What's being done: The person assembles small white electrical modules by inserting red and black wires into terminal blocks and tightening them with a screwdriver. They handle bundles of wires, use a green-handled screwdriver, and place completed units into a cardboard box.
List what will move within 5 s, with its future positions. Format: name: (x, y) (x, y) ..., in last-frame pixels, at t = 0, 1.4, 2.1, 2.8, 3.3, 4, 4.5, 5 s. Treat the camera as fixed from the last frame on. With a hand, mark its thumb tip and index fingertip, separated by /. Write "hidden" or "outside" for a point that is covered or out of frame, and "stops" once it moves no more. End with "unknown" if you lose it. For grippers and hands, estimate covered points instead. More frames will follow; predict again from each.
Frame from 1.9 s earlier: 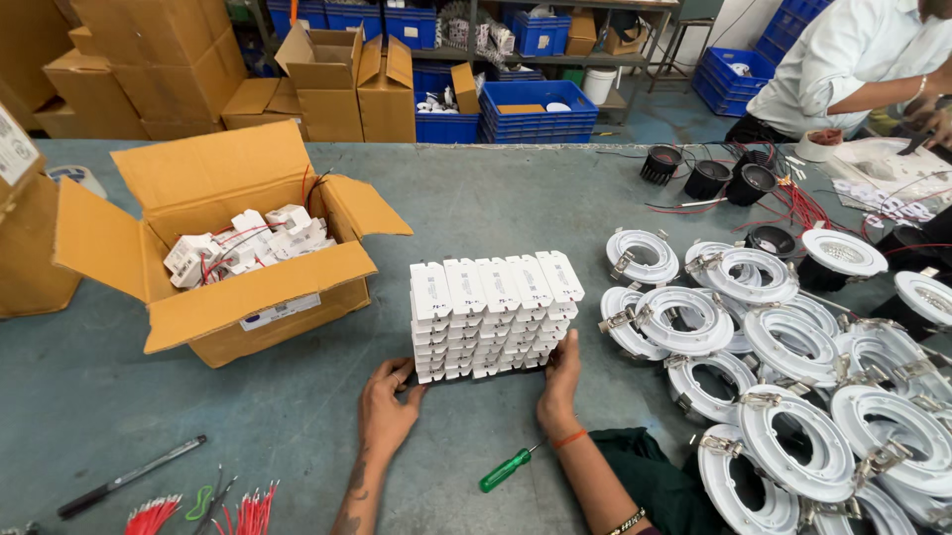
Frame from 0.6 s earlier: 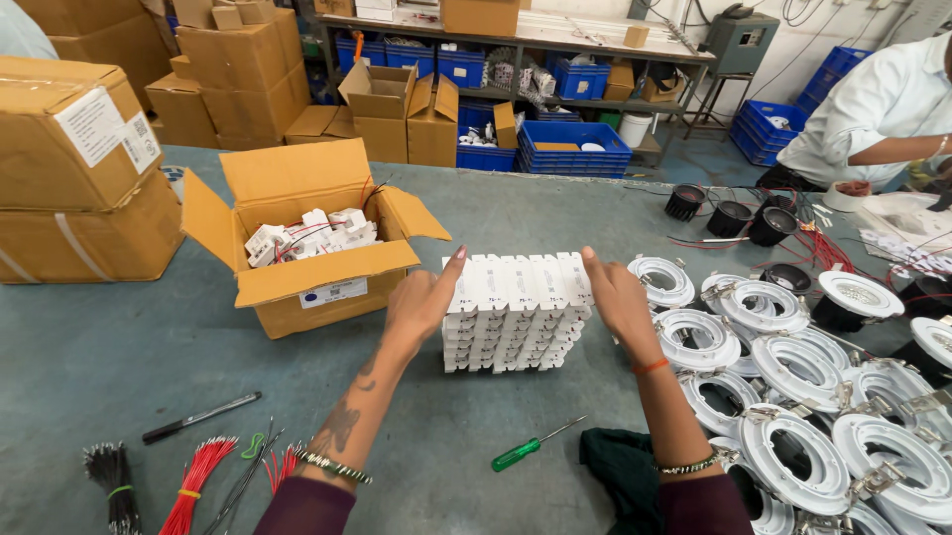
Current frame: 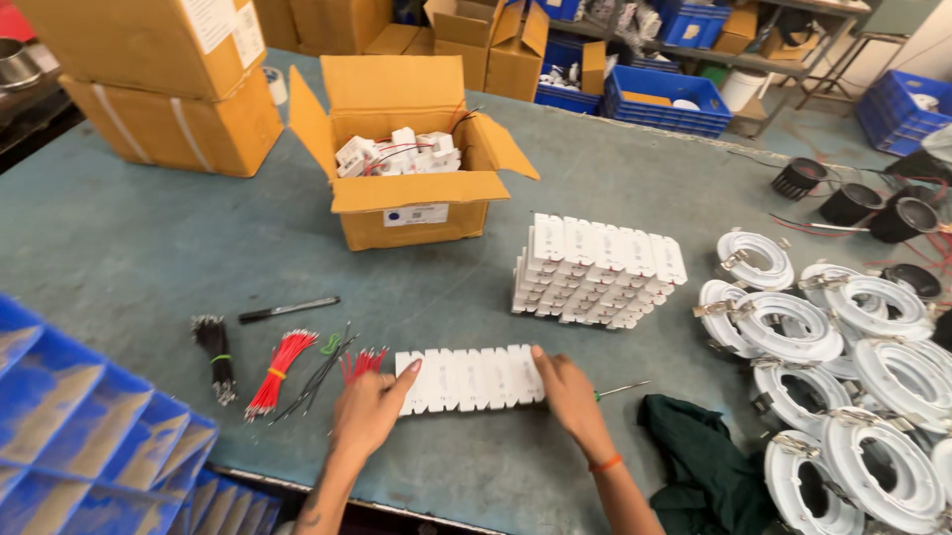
small bunch of loose black wires: (317, 377) (317, 377) (317, 377) (317, 377) (336, 359) (320, 356) (302, 350) (381, 386)
left hand: (418, 366)/(392, 411) (440, 430)/(408, 384) (496, 395)/(470, 347) (372, 380)/(365, 369) (338, 378)/(324, 372) (314, 371)/(308, 355) (299, 354)/(312, 334) (376, 392)/(394, 372)
right hand: (537, 347)/(543, 370) (569, 363)/(552, 354) (514, 359)/(505, 341) (561, 344)/(551, 327) (553, 349)/(547, 336) (550, 349)/(547, 334) (551, 350)/(548, 336) (492, 371)/(484, 343)

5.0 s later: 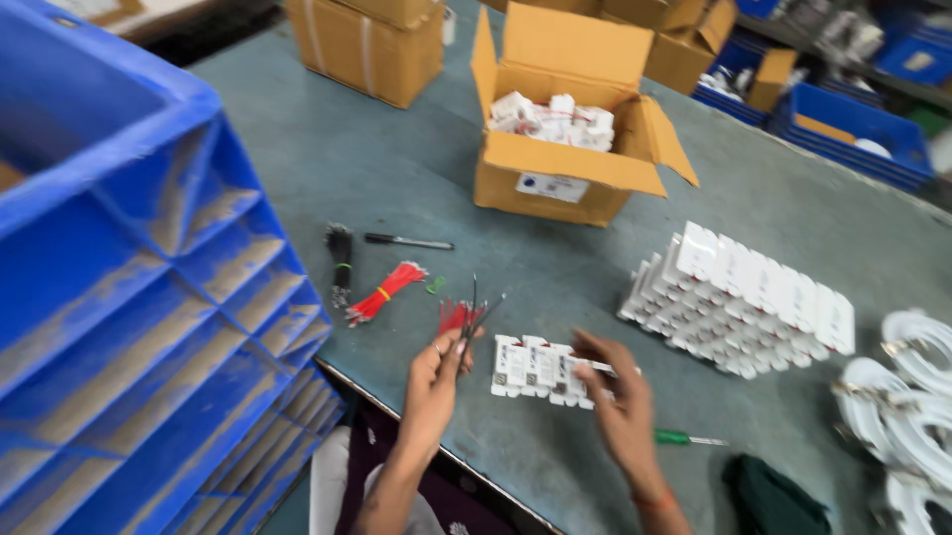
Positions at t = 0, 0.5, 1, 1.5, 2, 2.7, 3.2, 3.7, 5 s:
small bunch of loose black wires: (466, 340) (508, 450) (491, 465) outside outside (482, 532) outside outside (461, 376)
left hand: (461, 344)/(482, 332) (505, 459)/(527, 449) (497, 465)/(517, 459) outside outside outside outside outside (487, 386)/(480, 389)
right hand: (579, 366)/(579, 335) (513, 407)/(508, 385) (509, 427)/(485, 419) (501, 476)/(483, 465) outside/(473, 529) (486, 529)/(470, 522) (498, 523)/(485, 485) outside (681, 442)/(697, 421)

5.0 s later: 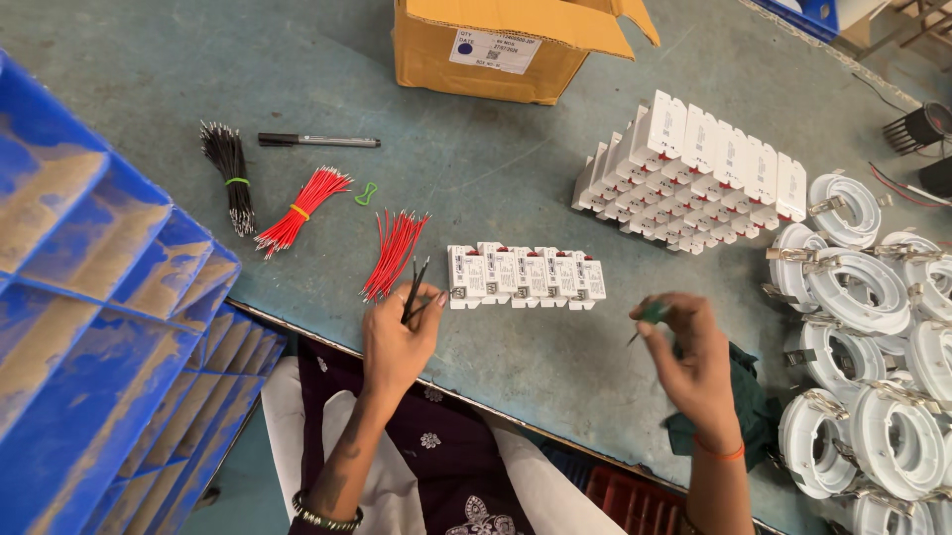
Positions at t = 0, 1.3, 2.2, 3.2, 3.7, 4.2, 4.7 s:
green-handled screwdriver: (647, 321) (606, 307) (515, 257) (508, 263) (517, 276) (517, 264) (447, 275)
small bunch of loose black wires: (412, 294) (432, 289) (439, 282) (456, 279) (434, 265) (400, 275) (366, 306)
left hand: (441, 299)/(433, 302) (453, 295)/(442, 301) (457, 293)/(446, 296) (461, 288)/(451, 287) (436, 271)/(441, 276) (398, 274)/(416, 263) (371, 302)/(404, 291)
right hand: (641, 326)/(655, 304) (681, 279)/(624, 307) (574, 203)/(544, 239) (558, 219)/(533, 253) (569, 229)/(547, 266) (562, 217)/(542, 256) (418, 283)/(413, 270)

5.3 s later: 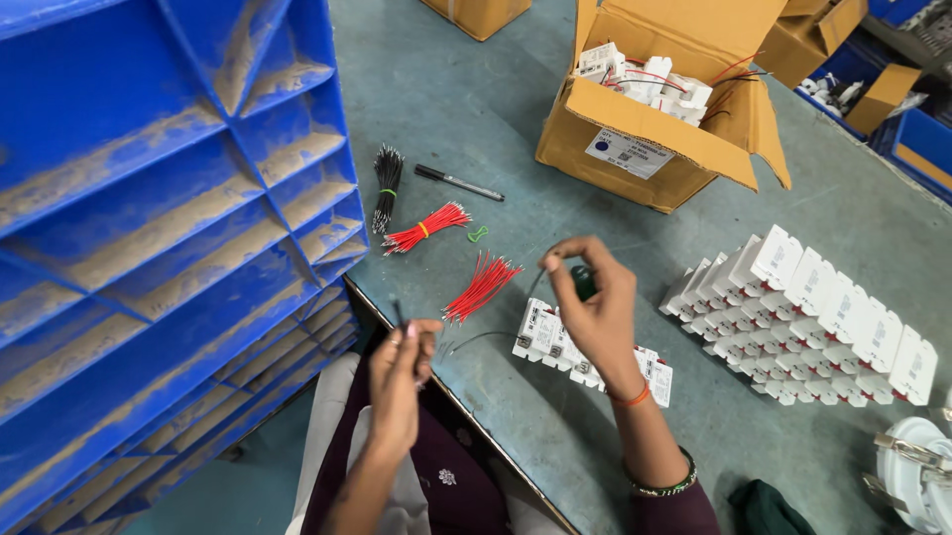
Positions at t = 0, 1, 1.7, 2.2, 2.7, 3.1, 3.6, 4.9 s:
green-handled screwdriver: (582, 282) (512, 258) (385, 314) (259, 373) (216, 432) (424, 265) (474, 305) (519, 259)
small bunch of loose black wires: (405, 333) (388, 331) (397, 319) (404, 310) (409, 317) (421, 329) (437, 345) (393, 339)
single black wire: (535, 284) (477, 271) (335, 369) (161, 488) outside hidden hidden hidden
single red wire: hidden hidden (334, 393) (191, 480) outside hidden hidden hidden
left hand: (412, 327)/(439, 328) (391, 323)/(420, 325) (414, 319)/(425, 325) (402, 316)/(423, 312) (397, 305)/(419, 308) (409, 325)/(441, 314) (438, 342)/(461, 345) (393, 333)/(426, 329)
right hand: (550, 259)/(554, 260) (489, 265)/(486, 255) (337, 359)/(338, 353) (192, 435)/(190, 424) (153, 507)/(142, 490) (366, 298)/(358, 285) (437, 327)/(434, 324) (486, 293)/(479, 286)

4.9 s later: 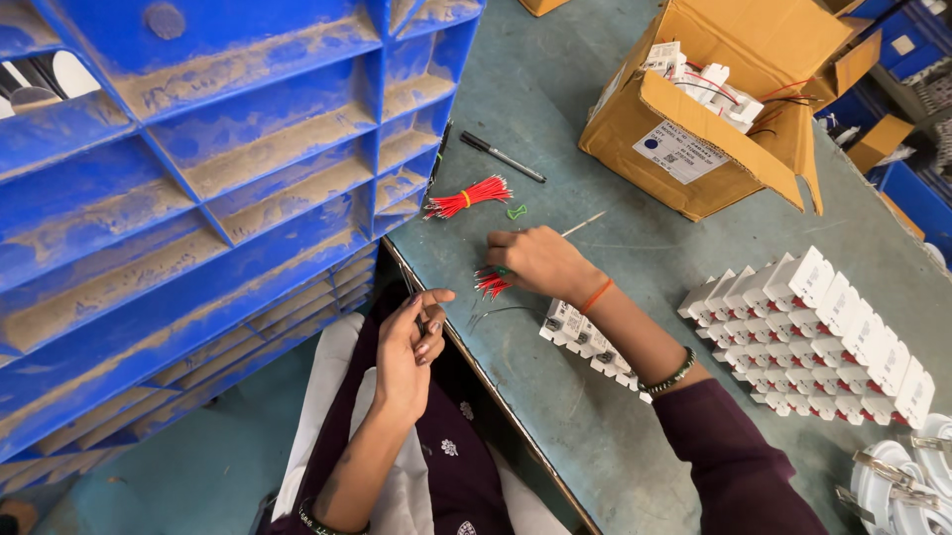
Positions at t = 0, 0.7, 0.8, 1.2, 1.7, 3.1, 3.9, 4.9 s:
green-handled screwdriver: (546, 244) (344, 329) (274, 376) (144, 478) (555, 350) (667, 340) (636, 330) (631, 331)
small bunch of loose black wires: (415, 305) hidden hidden hidden hidden (535, 339) (535, 343) (541, 351)
single red wire: hidden (272, 398) (194, 469) outside hidden hidden hidden hidden
left hand: (416, 299)/(448, 300) (437, 292)/(456, 282) (443, 273)/(472, 266) (366, 281)/(395, 266) (441, 311)/(454, 297) (541, 341)/(548, 325) (541, 347)/(543, 336) (554, 347)/(556, 339)
right hand: (507, 272)/(501, 265) (295, 377)/(281, 370) (207, 442)/(191, 434) outside (475, 383)/(485, 364) (730, 304)/(685, 349) (700, 288)/(666, 331) (681, 294)/(647, 334)

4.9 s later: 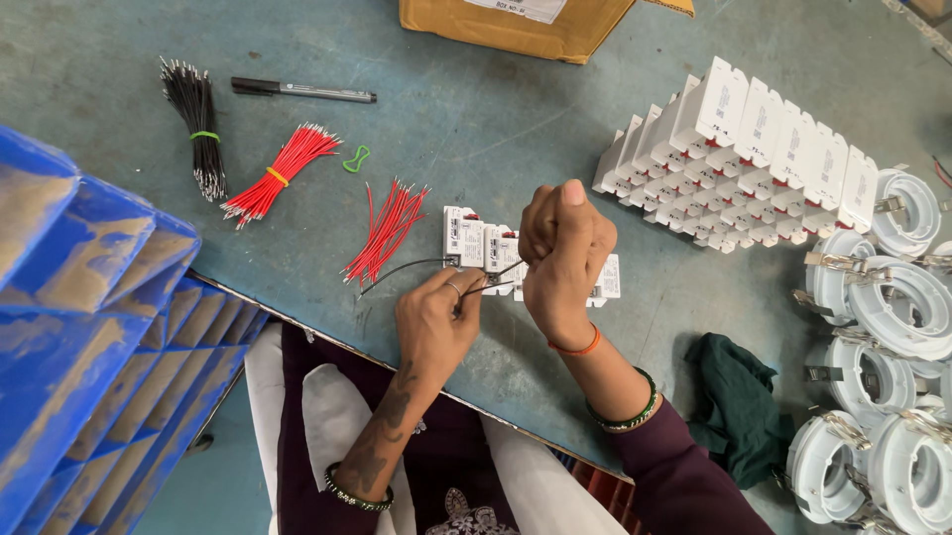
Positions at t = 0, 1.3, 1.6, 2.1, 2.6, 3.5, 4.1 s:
green-handled screwdriver: (538, 253) (577, 257) (574, 259) (575, 260) (574, 260) (568, 264) (571, 256)
single black wire: hidden (513, 314) (503, 293) (509, 283) (512, 284) (511, 284) (505, 277)
left hand: (479, 283)/(477, 273) (509, 318)/(505, 312) (498, 299)/(498, 293) (503, 293)/(497, 286) (510, 289)/(505, 282) (505, 289)/(502, 283) (501, 288)/(498, 277)
right hand: (577, 189)/(559, 244) (619, 184)/(601, 247) (620, 185)/(600, 247) (620, 185)/(600, 247) (623, 193)/(601, 248) (607, 200)/(590, 254) (611, 188)/(594, 246)

